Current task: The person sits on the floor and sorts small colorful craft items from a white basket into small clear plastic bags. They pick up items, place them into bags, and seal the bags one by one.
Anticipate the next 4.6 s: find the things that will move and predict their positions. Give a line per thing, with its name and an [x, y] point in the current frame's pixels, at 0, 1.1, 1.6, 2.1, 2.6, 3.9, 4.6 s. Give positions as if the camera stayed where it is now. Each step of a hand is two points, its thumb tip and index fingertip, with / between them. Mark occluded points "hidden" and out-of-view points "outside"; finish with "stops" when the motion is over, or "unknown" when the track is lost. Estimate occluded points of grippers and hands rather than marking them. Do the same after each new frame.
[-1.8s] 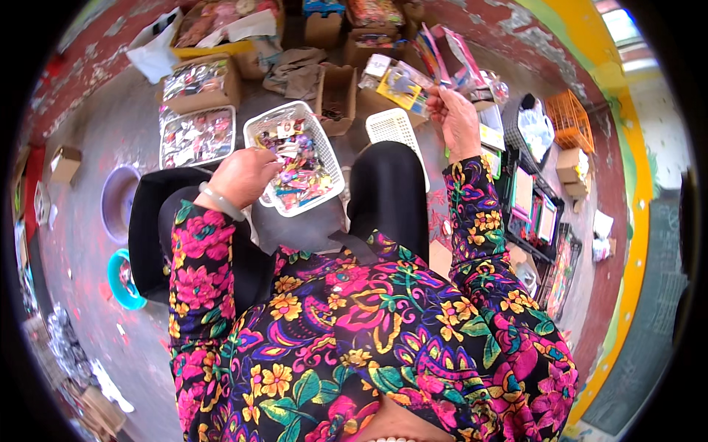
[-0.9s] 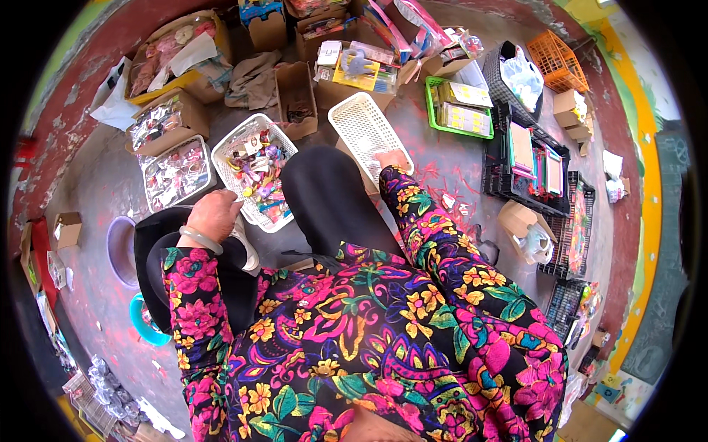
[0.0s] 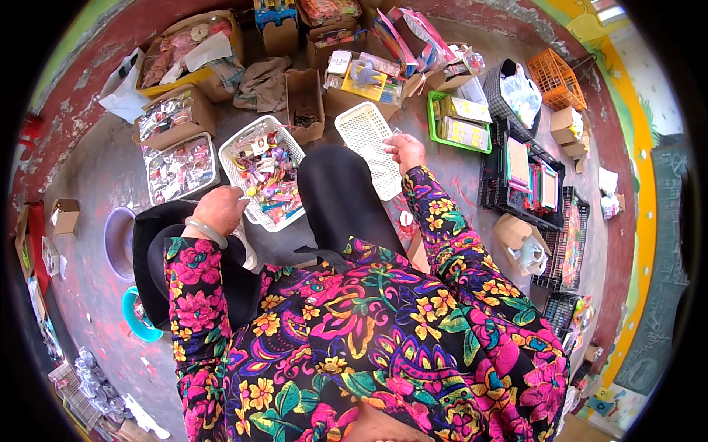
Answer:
small clear zip bag: [389, 144] [241, 133] [229, 137] [245, 136] [241, 149] [233, 121] [227, 138]
left hand: [245, 201]/[238, 201] [245, 144]/[240, 150] [210, 135]/[211, 139] [237, 146]/[233, 145] [229, 140]/[230, 142] [232, 141]/[237, 139] [235, 143]/[239, 145]
right hand: [393, 135]/[392, 136] [248, 116]/[249, 117] [244, 123]/[242, 126] [256, 123]/[255, 124] [246, 154]/[245, 155] [244, 141]/[243, 137] [243, 139]/[246, 133]

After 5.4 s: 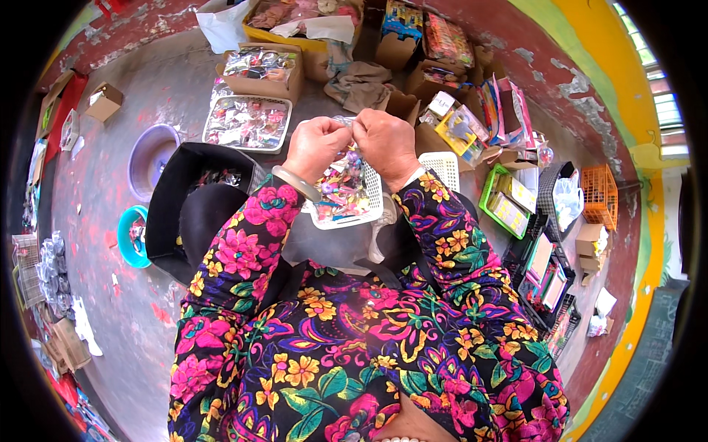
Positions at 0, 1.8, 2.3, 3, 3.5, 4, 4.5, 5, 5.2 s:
small clear zip bag: [346, 123] [233, 71] [264, 77] [280, 83] [289, 82] [291, 78] [295, 79] stops
left hand: [346, 132]/[345, 134] [228, 71]/[228, 70] [251, 71]/[266, 69] [267, 71]/[279, 71] [277, 68]/[291, 67] [269, 74]/[283, 72] [277, 74]/[289, 72] [279, 76]/[291, 75] [278, 79]/[290, 78]
right hand: [356, 123]/[363, 127] [355, 151]/[347, 151] [356, 195]/[358, 194] [346, 194]/[346, 192] [358, 192]/[354, 191] [347, 172]/[349, 155] [333, 198]/[332, 194] [343, 185]/[339, 182] [342, 174]/[339, 161]

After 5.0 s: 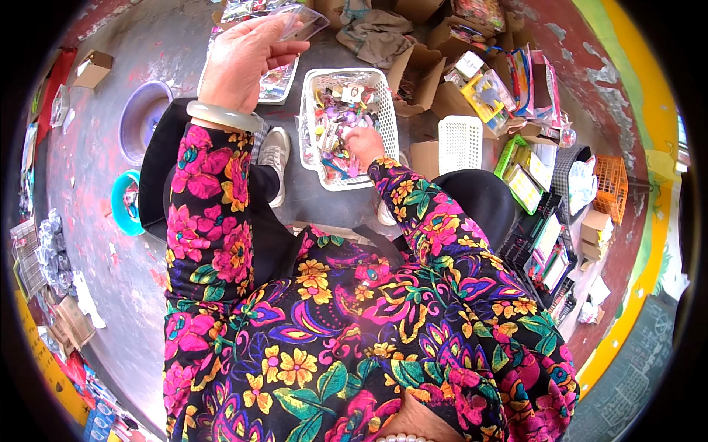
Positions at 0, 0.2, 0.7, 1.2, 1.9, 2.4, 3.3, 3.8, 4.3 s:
small clear zip bag: [302, 22] [304, 26] [310, 28] [313, 27] [311, 41] [339, 62] [353, 85] [354, 88] [351, 81]
purple flower hair clip: [348, 117] [348, 117] [354, 130] [353, 138] [348, 39] [343, 48] [353, 83] stops
left hand: [281, 18]/[295, 18] [280, 23]/[295, 22] [286, 22]/[302, 23] [296, 21]/[307, 24] [303, 31]/[311, 33] [335, 61]/[338, 65] [346, 75]/[352, 80] [350, 69]/[356, 82] [340, 56]/[348, 65]
right hand: [349, 141]/[345, 138] [348, 129]/[346, 115] [358, 138]/[360, 135] [352, 142]/[360, 142] [382, 53]/[379, 49] [383, 55]/[374, 48] [373, 71]/[366, 63] [372, 72]/[366, 65] [368, 79]/[356, 65]

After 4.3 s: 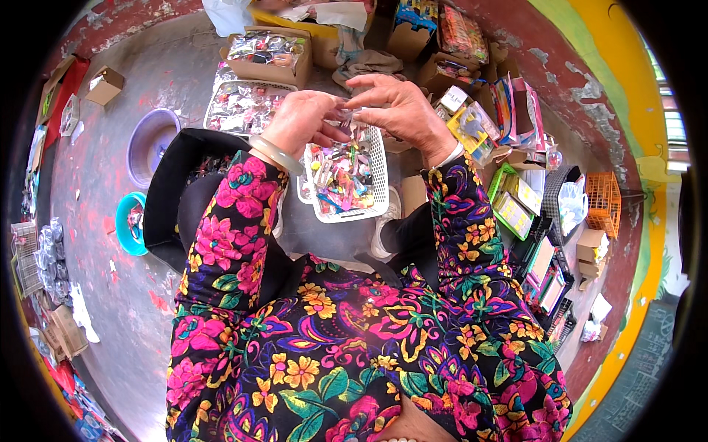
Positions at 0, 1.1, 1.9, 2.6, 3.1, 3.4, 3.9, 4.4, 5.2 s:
small clear zip bag: [346, 119] [341, 112] [335, 97] [344, 98] [350, 106] [352, 111] [348, 116] [349, 104] [350, 93]
purple flower hair clip: [342, 127] [334, 132] [331, 114] [348, 113] [351, 116] [352, 118] [347, 121] [347, 115] [347, 109]
left hand: [337, 97]/[344, 105] [355, 118]/[357, 116] [338, 94]/[345, 90] [346, 99]/[353, 95] [349, 101]/[356, 97] [348, 99]/[353, 98] [343, 101]/[347, 101] [335, 89]/[346, 90] [332, 85]/[345, 87]
right hand: [362, 118]/[351, 105] [368, 114]/[365, 110] [364, 94]/[359, 80] [365, 86]/[361, 89] [367, 95]/[365, 96] [365, 98]/[363, 100] [355, 103]/[355, 106] [369, 88]/[362, 90] [375, 78]/[366, 79]

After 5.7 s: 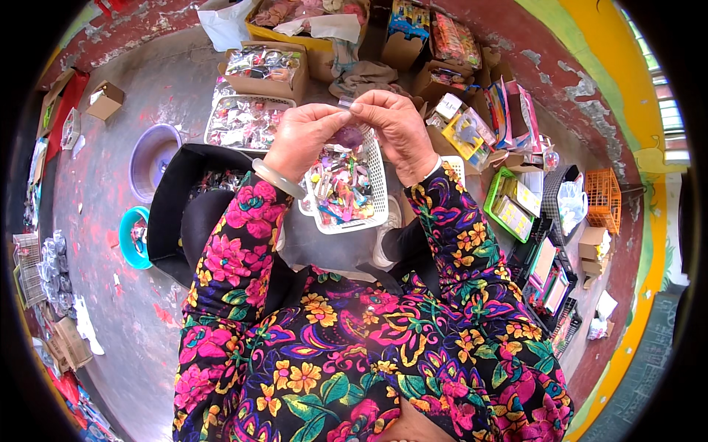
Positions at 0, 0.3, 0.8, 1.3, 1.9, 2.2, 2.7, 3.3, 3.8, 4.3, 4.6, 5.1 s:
small clear zip bag: [350, 124] [349, 129] [346, 126] [364, 103] [399, 112] [392, 119] [188, 176] [217, 208] hidden hidden hidden hidden
purple flower hair clip: [350, 136] [348, 137] [345, 138] [362, 118] [396, 120] [392, 129] [190, 181] [217, 210] hidden hidden hidden hidden
left hand: [345, 114]/[352, 115] [340, 109]/[343, 113] [330, 104]/[335, 108] [353, 106]/[359, 107] [368, 122]/[370, 127] [368, 132]/[368, 134] [180, 189]/[189, 188] [209, 215]/[213, 214] [188, 197]/[200, 199] [239, 85]/[247, 112] [276, 101]/[279, 117] [291, 106]/[293, 120]
right hand: [358, 107]/[354, 109] [355, 109]/[350, 114] [361, 105]/[358, 109] [391, 89]/[386, 85] [421, 101]/[421, 100] [413, 102]/[409, 103] [413, 110]/[399, 107] [393, 127]/[384, 128] [409, 126]/[396, 126] [505, 195]/[497, 192] [494, 237]/[489, 235] [434, 220]/[438, 219]

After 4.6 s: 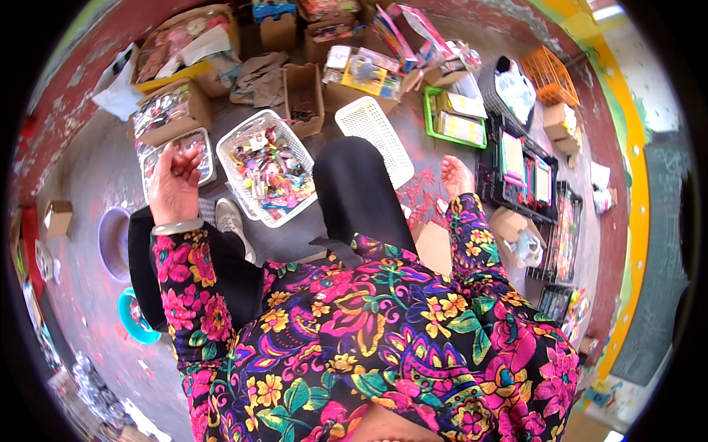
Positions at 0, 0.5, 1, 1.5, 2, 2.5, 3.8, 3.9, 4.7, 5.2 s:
small clear zip bag: hidden hidden hidden [373, 157] [386, 145] [372, 95] [235, 120] [234, 124] [241, 124] [242, 132]
left hand: [167, 149]/[177, 160] [182, 144]/[191, 155] [183, 148]/[192, 161] [185, 147]/[192, 160] [187, 147]/[197, 161] [209, 138]/[218, 140] [217, 126]/[222, 125] [217, 126]/[222, 124] [237, 125]/[247, 126] [239, 136]/[251, 136]
right hand: [452, 156]/[446, 157] [385, 167]/[390, 163] [370, 158]/[374, 159] [378, 145]/[377, 146] [383, 145]/[383, 143] [380, 89]/[374, 94] [253, 103]/[252, 109] [253, 108]/[251, 113] [251, 128]/[252, 127] [249, 136]/[250, 136]

